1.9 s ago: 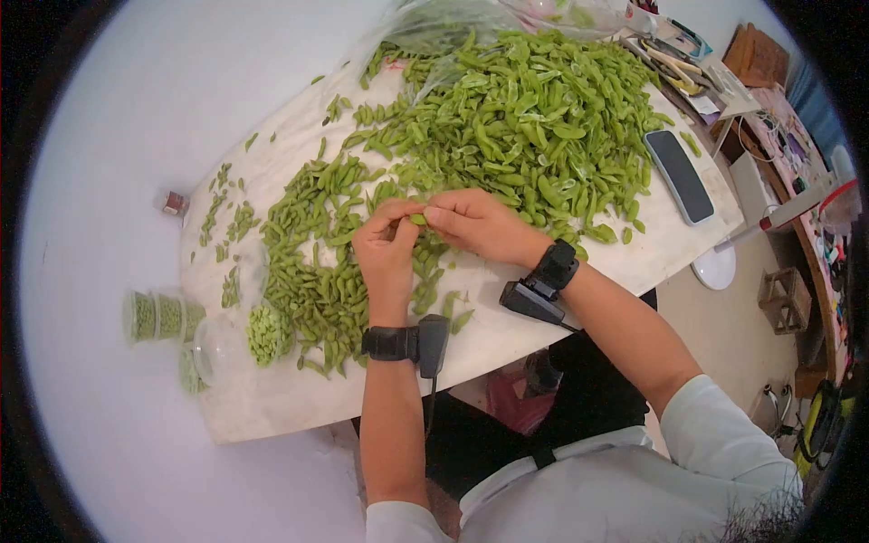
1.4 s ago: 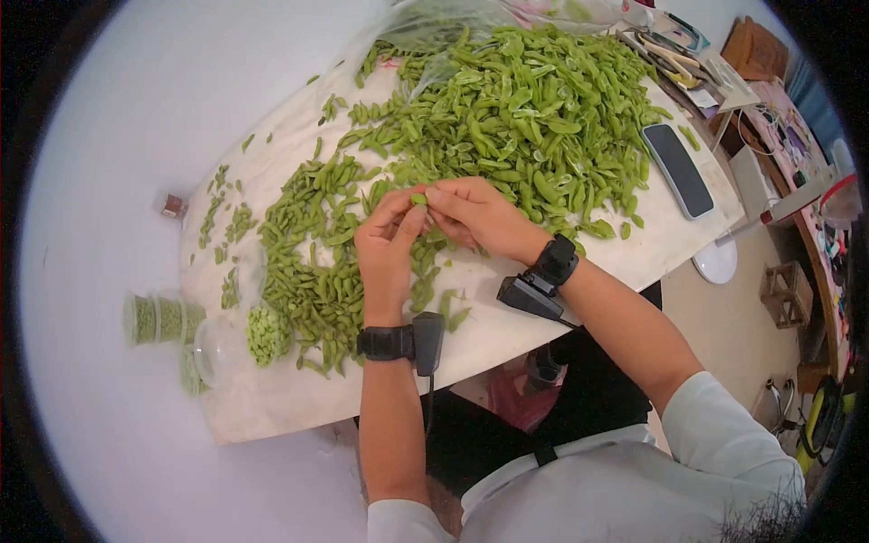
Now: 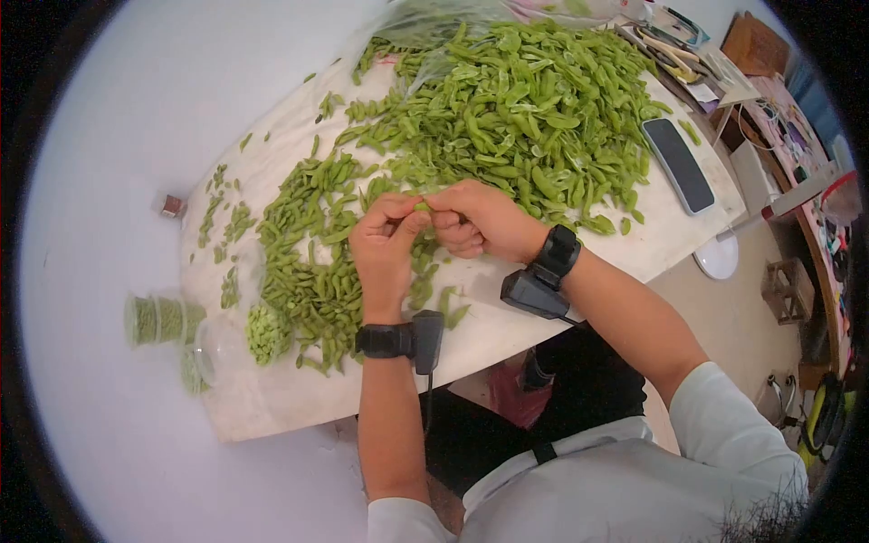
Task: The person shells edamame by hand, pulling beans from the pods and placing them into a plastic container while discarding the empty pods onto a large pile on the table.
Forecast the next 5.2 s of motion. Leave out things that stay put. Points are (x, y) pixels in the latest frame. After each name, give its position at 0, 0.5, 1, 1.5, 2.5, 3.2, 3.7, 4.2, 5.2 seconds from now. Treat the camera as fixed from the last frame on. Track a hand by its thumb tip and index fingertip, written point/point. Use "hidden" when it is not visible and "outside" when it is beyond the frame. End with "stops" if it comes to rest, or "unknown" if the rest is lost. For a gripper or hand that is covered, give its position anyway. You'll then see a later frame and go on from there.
left hand: (425, 213)/(418, 205) (430, 224)/(420, 217) (420, 208)/(414, 210) (432, 213)/(422, 209) (277, 250)/(273, 252) (309, 283)/(305, 269) (378, 255)/(378, 234) (356, 318)/(359, 307) (298, 240)/(298, 239)
right hand: (430, 194)/(463, 222) (436, 202)/(473, 212) (424, 193)/(443, 227) (430, 187)/(454, 225) (434, 183)/(413, 182) (439, 180)/(427, 196) (440, 177)/(428, 197) (436, 180)/(424, 198) (433, 183)/(424, 197)

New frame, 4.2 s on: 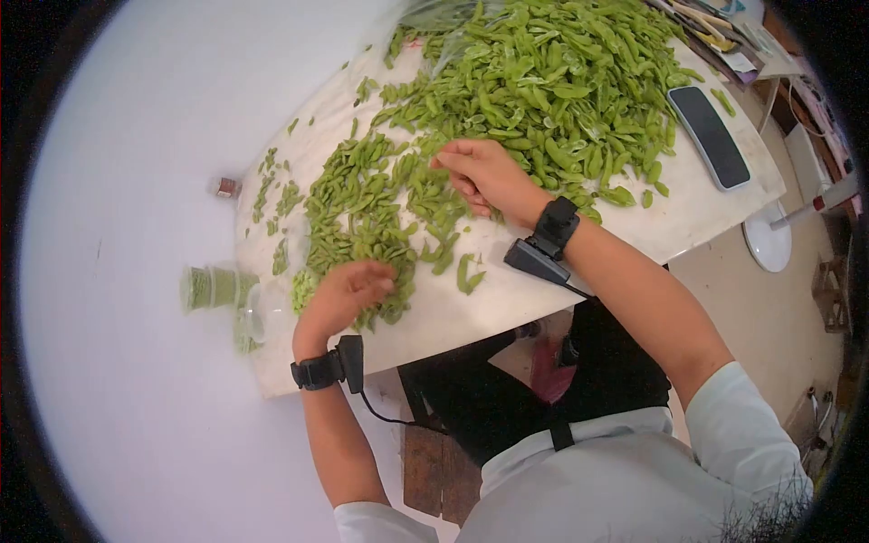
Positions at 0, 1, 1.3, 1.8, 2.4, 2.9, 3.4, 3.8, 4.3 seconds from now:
left hand: (381, 281)/(386, 271) (333, 213)/(335, 212) (345, 250)/(352, 239) (365, 250)/(367, 228) (341, 274)/(343, 261) (327, 247)/(329, 230) (348, 162)/(346, 138) (352, 207)/(360, 189) (360, 214)/(353, 204)
right hand: (443, 156)/(436, 172) (443, 158)/(437, 172) (442, 159)/(436, 173) (440, 163)/(437, 175) (440, 164)/(436, 176) (438, 166)/(435, 178) (443, 174)/(434, 178) stops

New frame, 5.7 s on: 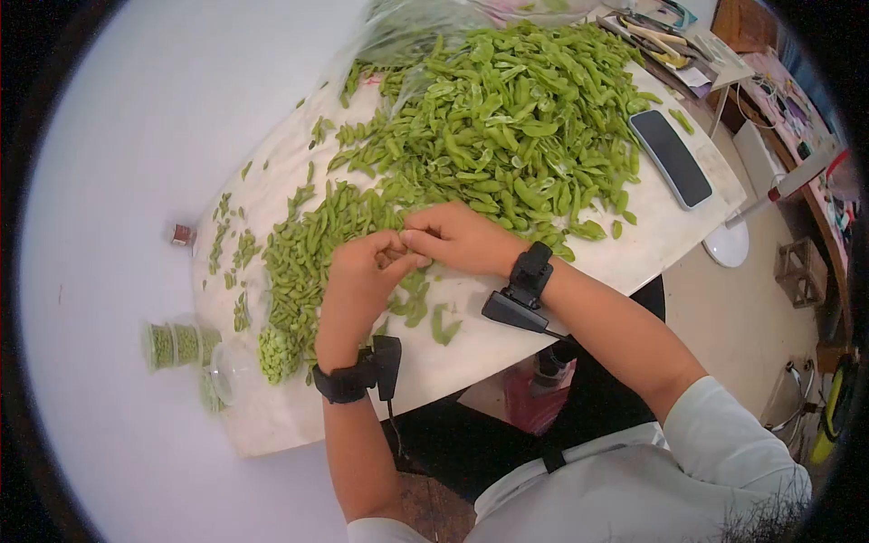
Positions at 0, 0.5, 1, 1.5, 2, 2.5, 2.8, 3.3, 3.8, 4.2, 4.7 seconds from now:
green edamame pod: (402, 242) (424, 217) (393, 201) (395, 205) (396, 207) (386, 214) (391, 207) (401, 207) (402, 208) (400, 209) (413, 217)
left hand: (417, 261)/(408, 259) (433, 225)/(430, 232) (369, 197)/(377, 187) (389, 208)/(401, 194) (390, 209)/(405, 195) (364, 217)/(376, 199) (387, 211)/(401, 200) (390, 209)/(405, 216) (393, 213)/(405, 221) stops
right hand: (407, 235)/(425, 245) (423, 199)/(441, 225) (413, 201)/(429, 220) (408, 211)/(413, 220) (408, 209)/(416, 231) (424, 177)/(428, 203) (403, 213)/(408, 233) (408, 211)/(413, 234) (409, 210)/(418, 238) (408, 213)/(428, 244) (414, 202)/(428, 246)

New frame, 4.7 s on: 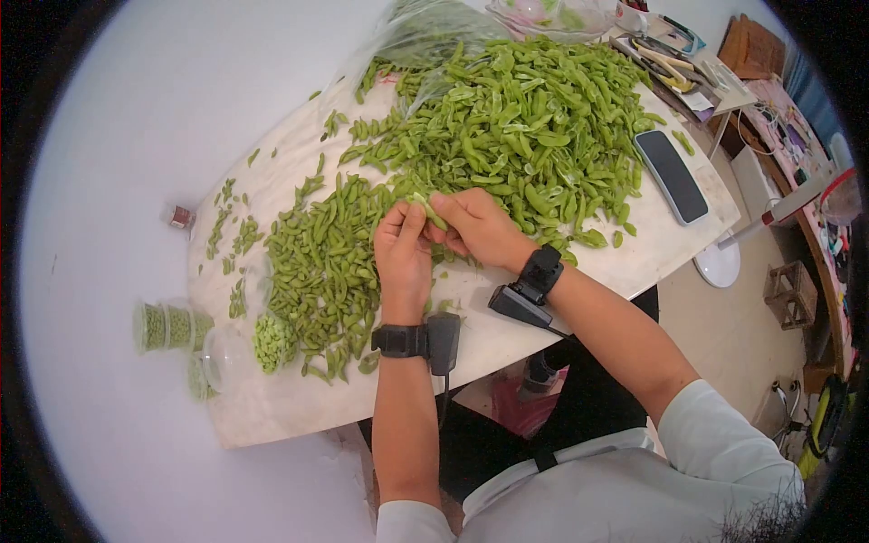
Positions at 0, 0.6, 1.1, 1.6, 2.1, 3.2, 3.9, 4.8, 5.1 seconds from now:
left hand: (415, 206)/(424, 215) (414, 200)/(416, 197) (420, 207)/(422, 198) (407, 216)/(412, 206) (399, 206)/(411, 200) (263, 289)/(265, 276) (430, 217)/(415, 199) (440, 231)/(431, 224) (441, 233)/(434, 218)

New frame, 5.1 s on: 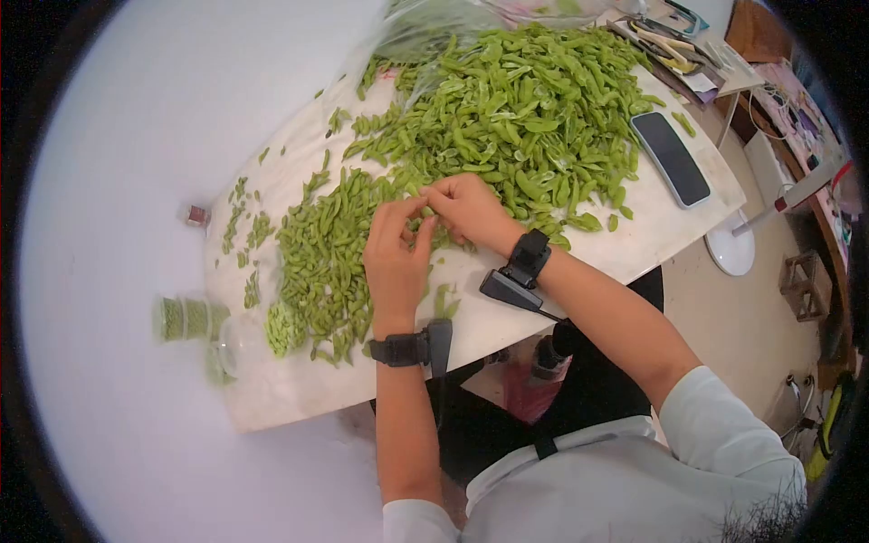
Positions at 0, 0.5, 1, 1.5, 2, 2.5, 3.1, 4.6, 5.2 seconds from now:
green edamame pod: (422, 194) (424, 196) (425, 191) (431, 156) hidden hidden hidden hidden hidden
green edamame pod: hidden hidden hidden hidden hidden hidden (408, 188) (414, 193) (402, 212)
left hand: (430, 221)/(423, 207) (432, 222)/(427, 209) (326, 274)/(313, 266) (265, 308)/(261, 295) (335, 191)/(336, 188) (341, 202)/(332, 202) (398, 193)/(402, 186) (413, 212)/(406, 200) (399, 211)/(406, 209)
right hand: (423, 191)/(433, 217) (430, 190)/(439, 218) (434, 188)/(443, 201) (439, 166)/(420, 170) (441, 200)/(430, 209) (414, 202)/(422, 216) (417, 186)/(411, 208) (423, 179)/(427, 216) (410, 201)/(429, 231)

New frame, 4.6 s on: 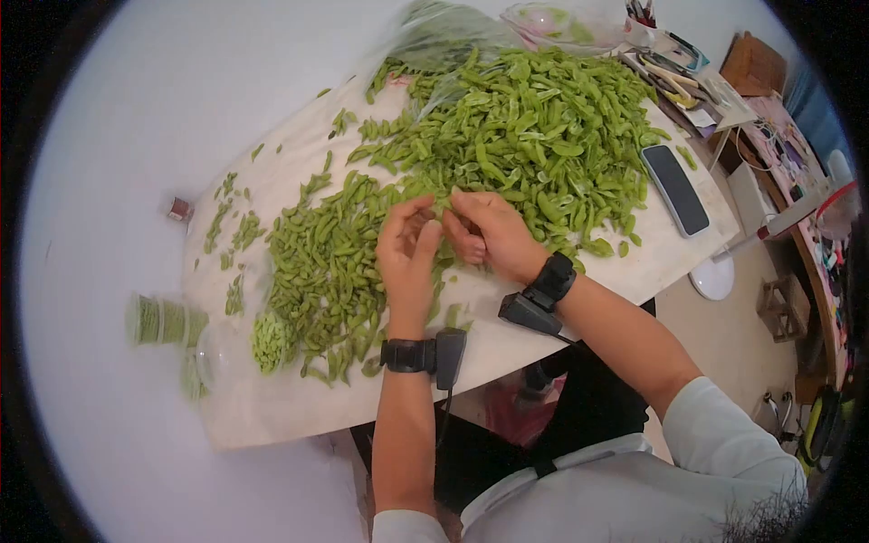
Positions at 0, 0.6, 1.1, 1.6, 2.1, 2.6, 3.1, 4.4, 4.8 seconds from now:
green edamame pod: (445, 204) (428, 223) (426, 219) (436, 227) (442, 225) (445, 224) (450, 226) (440, 223) (448, 226)
left hand: (439, 224)/(433, 211) (425, 222)/(430, 221) (419, 221)/(427, 224) (422, 219)/(431, 224) (443, 224)/(436, 217) (444, 225)/(440, 222) (441, 230)/(437, 222) (447, 230)/(431, 221) (451, 238)/(443, 234)
right hand: (456, 190)/(456, 230) (441, 212)/(458, 247) (434, 217)/(439, 252) (439, 217)/(449, 258) (446, 212)/(456, 250) (446, 212)/(460, 251) (448, 206)/(466, 244) stops

